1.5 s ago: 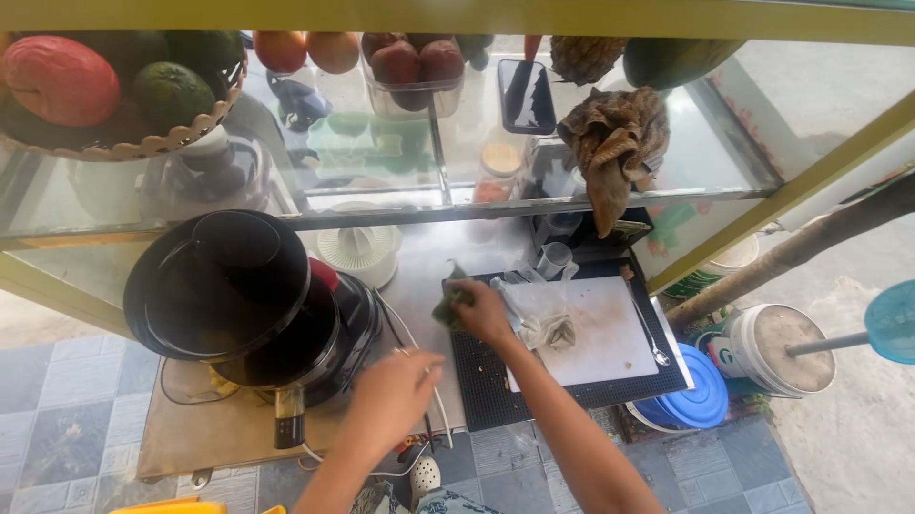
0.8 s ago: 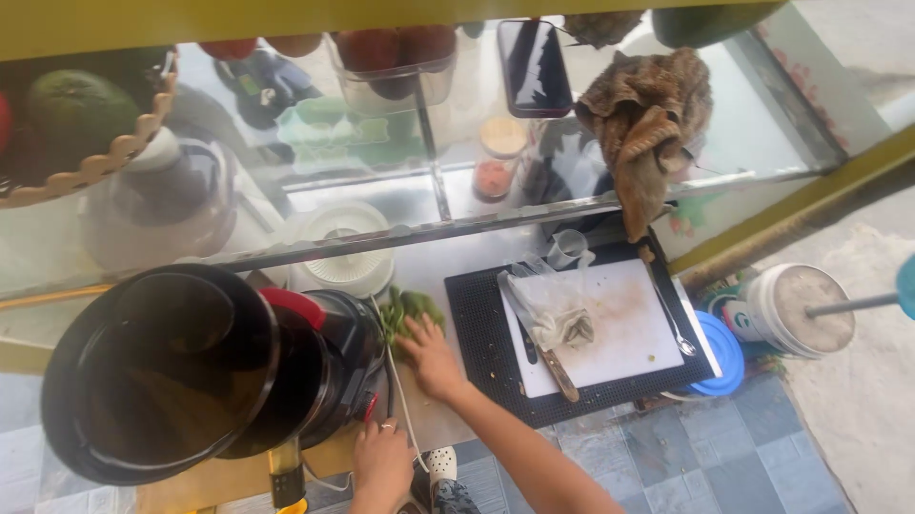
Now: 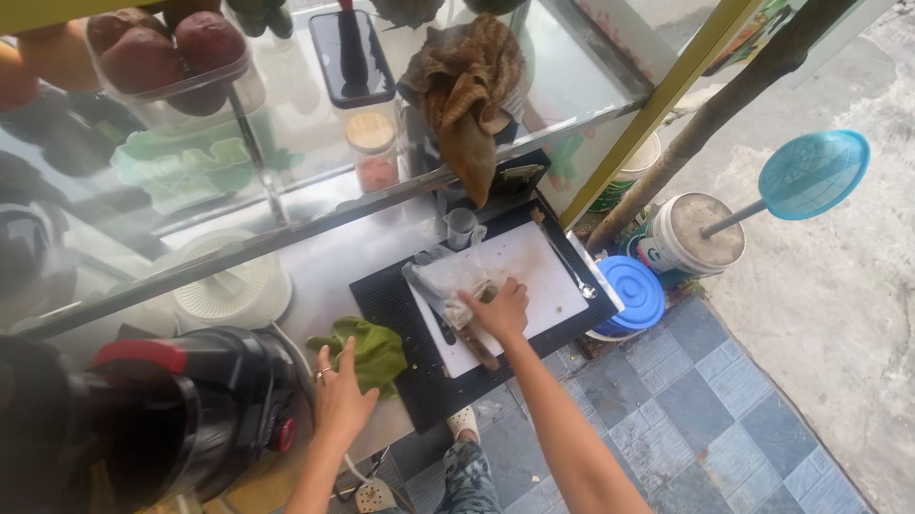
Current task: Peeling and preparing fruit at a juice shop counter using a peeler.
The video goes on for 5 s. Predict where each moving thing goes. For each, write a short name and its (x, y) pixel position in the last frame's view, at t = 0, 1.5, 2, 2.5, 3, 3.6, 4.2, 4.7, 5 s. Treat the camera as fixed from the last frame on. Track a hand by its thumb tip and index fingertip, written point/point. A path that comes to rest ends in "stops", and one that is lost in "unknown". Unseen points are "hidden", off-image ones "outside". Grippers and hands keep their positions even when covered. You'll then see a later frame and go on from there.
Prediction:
green cloth: (365, 354) (483, 331) (483, 331) (483, 331) (483, 331) (483, 331) (371, 374) (382, 202) (369, 232)
crumpled whitish cloth: (469, 303) (545, 211) (603, 77) outside outside outside hidden hidden hidden
left hand: (374, 391)/(348, 334) (503, 252)/(502, 256) (488, 254)/(488, 246) (483, 235)/(485, 229) (511, 222)/(515, 213) (467, 273)/(469, 263) (342, 379)/(330, 371) (351, 388)/(342, 377) (345, 386)/(340, 377)
right hand: (463, 293)/(509, 280) (565, 214)/(559, 207) (607, 89)/(611, 84) outside outside outside (391, 431)/(353, 373) (385, 230)/(389, 212) (366, 266)/(366, 247)

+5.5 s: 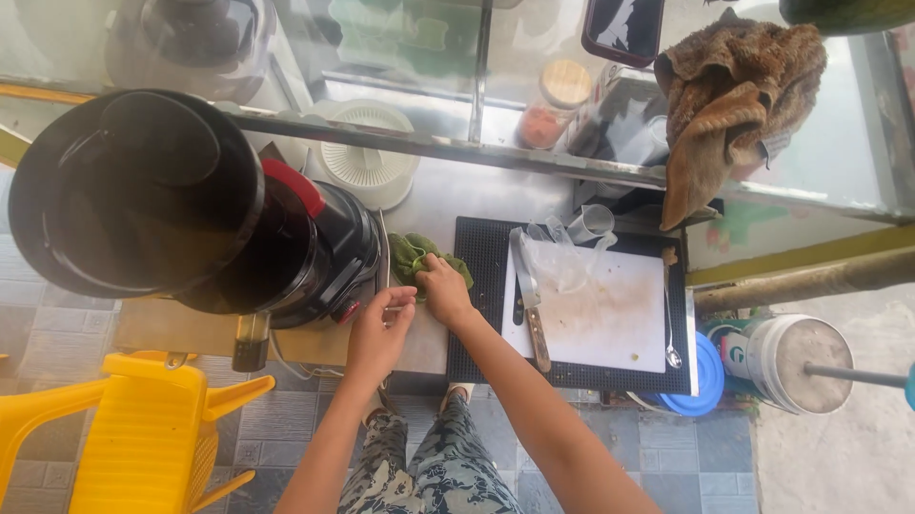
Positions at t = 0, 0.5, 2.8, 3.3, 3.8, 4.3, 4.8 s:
green cloth: (423, 261) (435, 338) (469, 119) (422, 195) (519, 389) (672, 413) (681, 357)
left hand: (411, 307)/(414, 292) (392, 315)/(398, 299) (406, 331)/(410, 317) (417, 306)/(421, 288) (460, 334)/(466, 317) (563, 336)/(565, 321) (609, 390)/(599, 305)
right hand: (426, 289)/(423, 287) (440, 374)/(436, 359) (439, 127)/(456, 102) (410, 245)/(406, 202) (530, 396)/(501, 383) (707, 404)/(690, 393) (732, 340)/(702, 316)

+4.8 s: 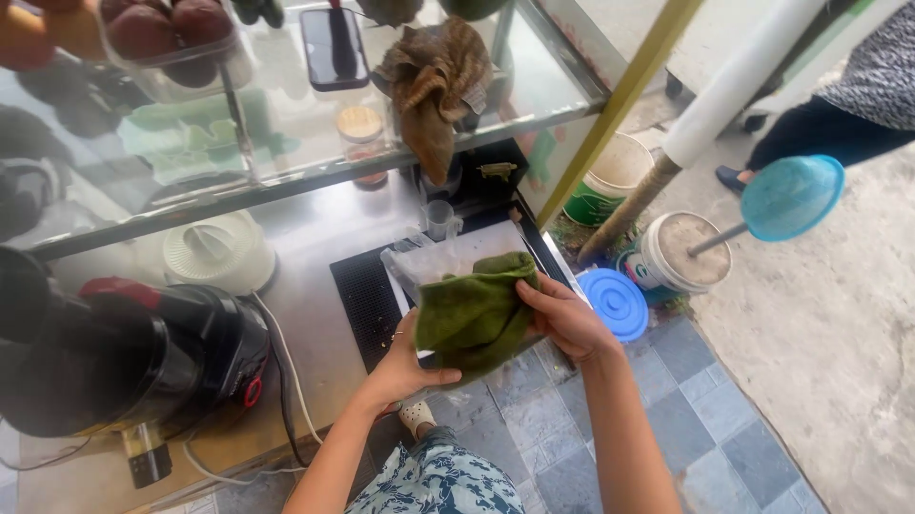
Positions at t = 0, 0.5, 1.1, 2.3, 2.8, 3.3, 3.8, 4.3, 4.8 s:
green cloth: (475, 317) (365, 312) (287, 387) (586, 52) (455, 75) stops
brown striped towel: (433, 86) (433, 86) (433, 86) (433, 86) (472, 105) (303, 342) (313, 405) (301, 397) (288, 379)
left hand: (459, 373)/(430, 306) (342, 323)/(350, 299) (299, 332)/(326, 311) (449, 220)/(468, 203) (428, 241)/(439, 217) (252, 347)/(275, 335) (220, 440)/(219, 442) (301, 414)/(228, 328) (167, 368)/(238, 347)
right hand: (521, 284)/(499, 277) (408, 281)/(399, 258) (414, 326)/(359, 273) (536, 117)/(548, 70) (442, 140)/(449, 116) (299, 301)/(291, 318) (337, 343)/(342, 327) (250, 370)/(258, 362) (375, 334)/(333, 379)

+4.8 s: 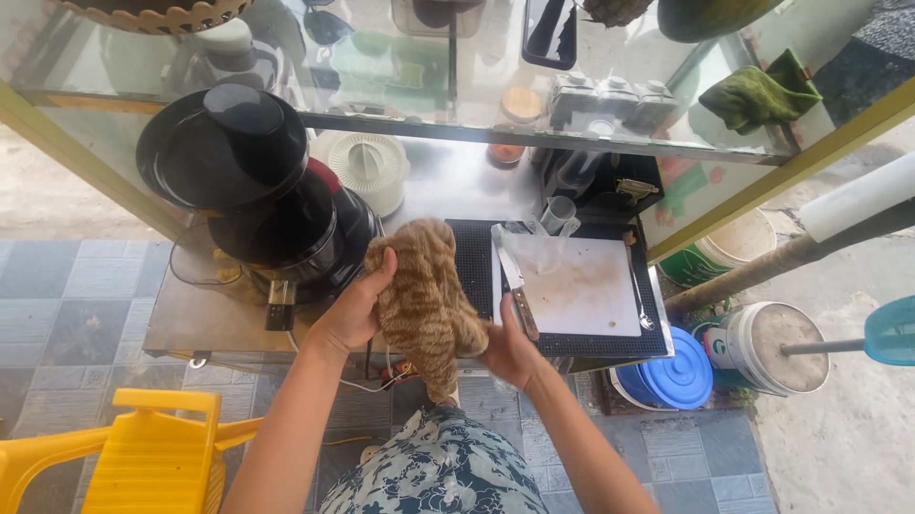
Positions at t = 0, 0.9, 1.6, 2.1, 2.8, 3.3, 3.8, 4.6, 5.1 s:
brown striped towel: (425, 303) (468, 275) (449, 262) (441, 292) (433, 295) (414, 296) (425, 294) (691, 91) (715, 92)
left hand: (389, 249)/(429, 256) (385, 245)/(346, 221) (376, 305)/(383, 298) (379, 303)/(372, 280) (420, 288)/(428, 289) (369, 331)/(372, 332) (396, 307)/(364, 322) (524, 263)/(524, 243) (476, 245)/(500, 246)
right hand: (510, 294)/(454, 319) (572, 233)/(579, 205) (535, 284)/(528, 274) (506, 273)/(518, 246) (470, 290)/(478, 273) (390, 356)/(391, 289) (437, 281)/(427, 275) (748, 75)/(824, 81) (652, 114)/(695, 77)

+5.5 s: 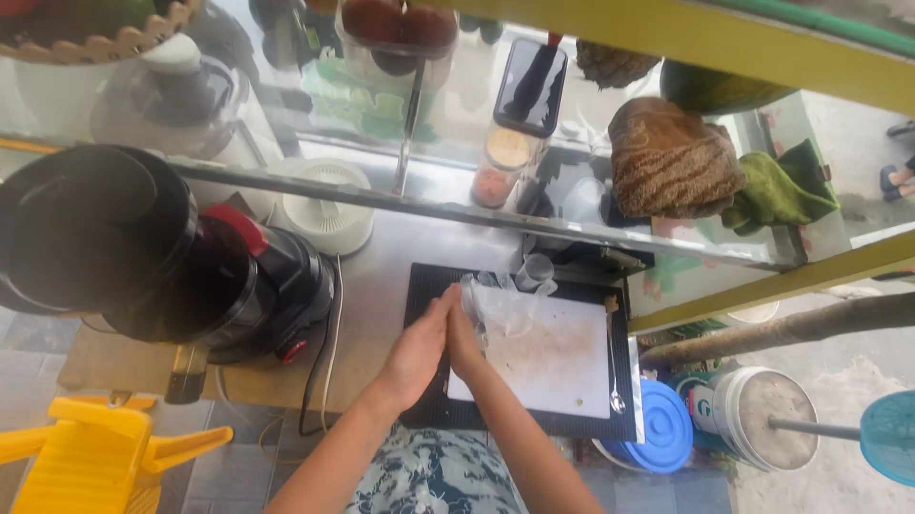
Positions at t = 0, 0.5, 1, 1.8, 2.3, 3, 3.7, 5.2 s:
clear plastic glove: (503, 306) (507, 312) (475, 294) (436, 285) (410, 291) (403, 285) (394, 284) (358, 292)
left hand: (434, 303)/(460, 289) (403, 320)/(402, 298) (469, 310)/(460, 307) (432, 312)/(432, 306) (391, 289)/(395, 302) (402, 269)/(425, 274) (381, 258)/(401, 248) (325, 260)/(373, 238)
right hand: (452, 297)/(440, 283) (526, 323)/(521, 319) (478, 274)/(479, 297) (455, 291)/(464, 294) (408, 327)/(407, 325) (411, 317)/(415, 323) (394, 330)/(400, 333) (368, 354)/(378, 356)

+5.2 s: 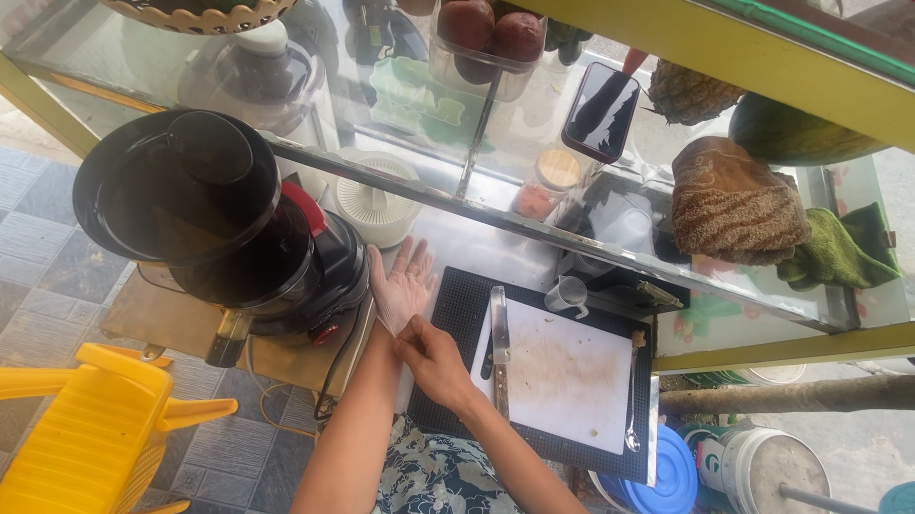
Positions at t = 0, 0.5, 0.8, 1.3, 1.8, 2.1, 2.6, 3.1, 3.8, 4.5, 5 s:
clear plastic glove: (402, 283) (406, 270) (396, 265) (385, 254) (368, 253) (373, 255) (371, 264) (376, 277) (383, 286) (374, 307) (381, 298)
left hand: (371, 249)/(415, 237) (403, 230)/(409, 215) (375, 221)/(386, 208) (355, 206)/(367, 188) (330, 215)/(335, 194) (326, 220)/(339, 191) (326, 222)/(351, 181) (376, 224)/(414, 208) (380, 233)/(420, 222) (385, 247)/(413, 244) (421, 245)/(428, 260)
right hand: (399, 344)/(407, 347) (417, 317)/(425, 301) (412, 313)/(407, 291) (407, 300)/(416, 273) (392, 312)/(398, 304) (380, 286)/(404, 252) (380, 328)/(378, 320) (447, 266)/(447, 253) (445, 299)/(449, 294) (445, 273)/(444, 248) (446, 262)/(465, 296)

